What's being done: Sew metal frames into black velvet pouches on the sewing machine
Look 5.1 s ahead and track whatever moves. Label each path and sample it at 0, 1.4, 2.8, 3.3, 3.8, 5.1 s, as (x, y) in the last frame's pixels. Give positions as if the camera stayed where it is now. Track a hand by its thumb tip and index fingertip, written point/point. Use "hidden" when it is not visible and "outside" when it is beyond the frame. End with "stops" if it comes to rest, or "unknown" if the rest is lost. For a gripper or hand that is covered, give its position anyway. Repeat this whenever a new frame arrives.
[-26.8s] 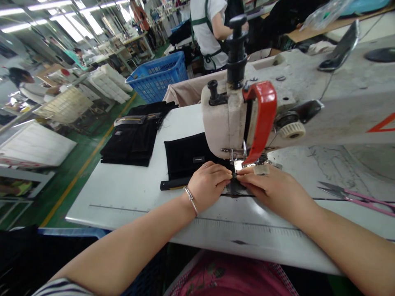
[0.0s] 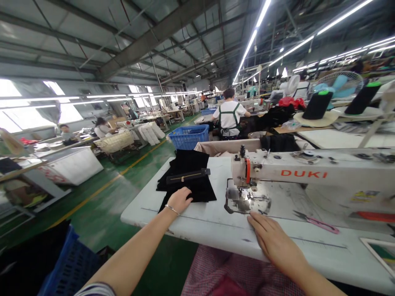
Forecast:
black velvet pouch with metal frame: hidden (216, 231) (229, 231) (211, 241) (226, 212) (219, 205)
left hand: (189, 195)/(192, 191) (218, 217)/(219, 212) (222, 222)/(225, 223) (224, 204)/(223, 206) (237, 188)/(236, 186) (208, 177)/(211, 178)
right hand: (259, 235)/(249, 219) (237, 228)/(228, 220) (247, 233)/(250, 235) (236, 233)/(225, 229) (247, 209)/(240, 208) (247, 210)/(240, 209)

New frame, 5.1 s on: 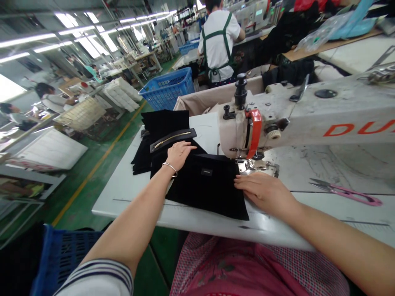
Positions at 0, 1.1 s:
left hand: (190, 148)/(195, 148) (232, 178)/(239, 172)

